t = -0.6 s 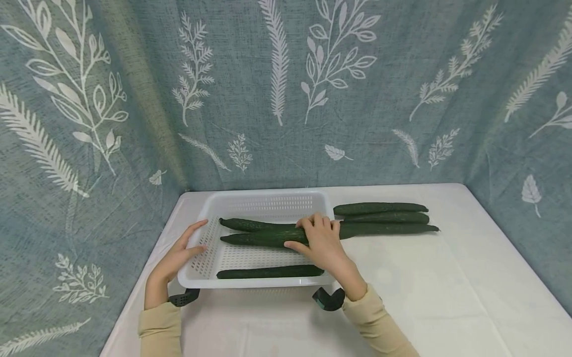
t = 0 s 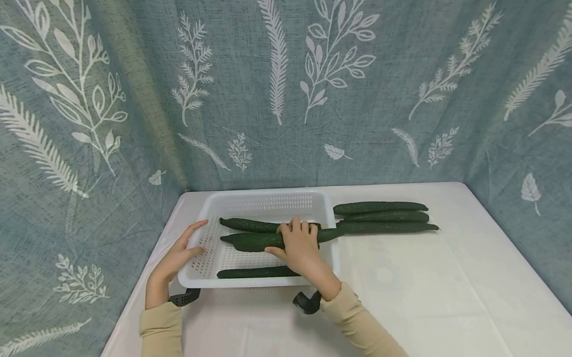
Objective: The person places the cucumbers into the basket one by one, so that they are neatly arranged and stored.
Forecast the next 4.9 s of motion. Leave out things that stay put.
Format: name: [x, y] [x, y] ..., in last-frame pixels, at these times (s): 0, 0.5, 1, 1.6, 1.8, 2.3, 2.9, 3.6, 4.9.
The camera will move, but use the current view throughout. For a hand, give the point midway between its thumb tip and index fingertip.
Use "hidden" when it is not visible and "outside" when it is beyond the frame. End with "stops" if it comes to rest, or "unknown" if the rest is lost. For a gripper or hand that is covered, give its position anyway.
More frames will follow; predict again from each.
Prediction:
dark green cucumber: [286, 240] [275, 244] [271, 247] [271, 251] stops
right hand: [262, 240] [250, 243] [246, 245] [248, 247] [248, 248] [248, 247] [249, 245] [256, 242] [284, 226]

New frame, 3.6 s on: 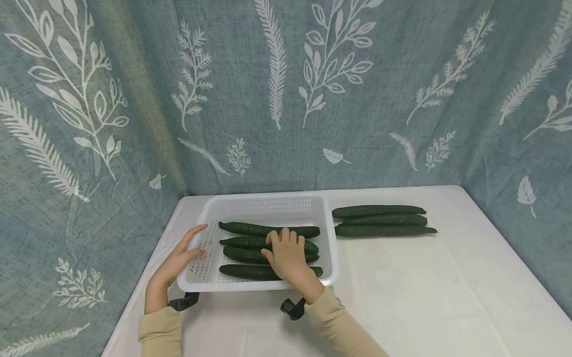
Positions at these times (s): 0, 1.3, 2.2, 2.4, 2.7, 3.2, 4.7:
right hand: [255, 245] [283, 230] [319, 220] [326, 221] [337, 224] [353, 228] [361, 231]

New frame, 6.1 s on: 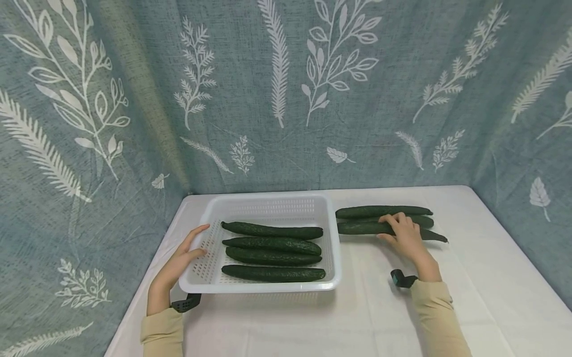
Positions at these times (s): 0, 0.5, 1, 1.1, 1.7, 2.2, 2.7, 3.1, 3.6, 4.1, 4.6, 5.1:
long tapered dark green cucumber: [391, 229] [398, 227] [403, 223] [402, 220] [388, 217] [368, 212] [350, 214] [334, 213] [318, 213] [305, 214] [290, 214] [278, 211]
right hand: [364, 227] [370, 224] [373, 219] [373, 217] [359, 213] [342, 212] [325, 213] [312, 213] [296, 212] [283, 213] [270, 214] [258, 211]

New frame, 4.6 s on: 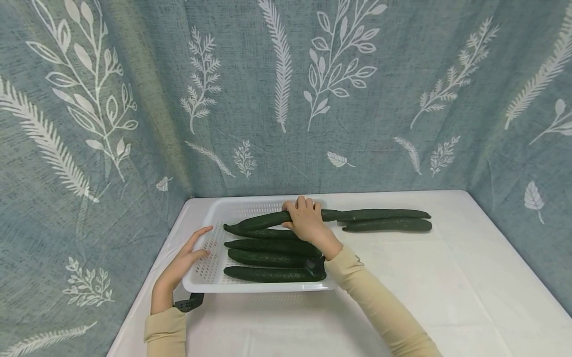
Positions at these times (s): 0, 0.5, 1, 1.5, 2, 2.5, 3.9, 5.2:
long tapered dark green cucumber: [292, 215] [281, 213] [275, 210] [275, 211] [276, 217] [276, 220] stops
right hand: [272, 216] [260, 213] [256, 210] [256, 210] [257, 215] [258, 218] [257, 217] [275, 211]

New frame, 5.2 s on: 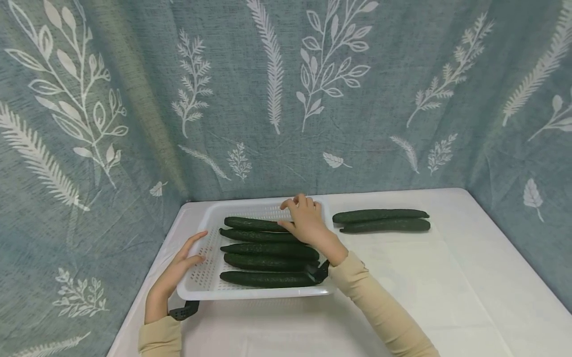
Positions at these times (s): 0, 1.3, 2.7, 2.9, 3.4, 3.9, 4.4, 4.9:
right hand: [269, 215] [312, 199] [354, 210] [358, 213] [363, 218] [365, 223] stops

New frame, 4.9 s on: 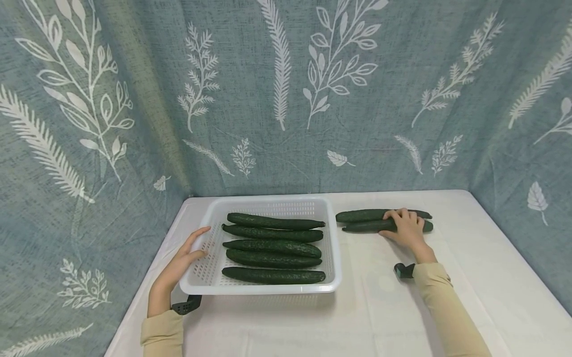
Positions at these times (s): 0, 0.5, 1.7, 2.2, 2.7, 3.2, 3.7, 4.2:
dark green cucumber: [388, 226] [389, 226] [387, 225] [387, 221] [385, 219] [381, 215] [387, 211] [392, 207]
right hand: [368, 223] [368, 223] [365, 223] [363, 220] [359, 218] [357, 214] [360, 210] [364, 206]

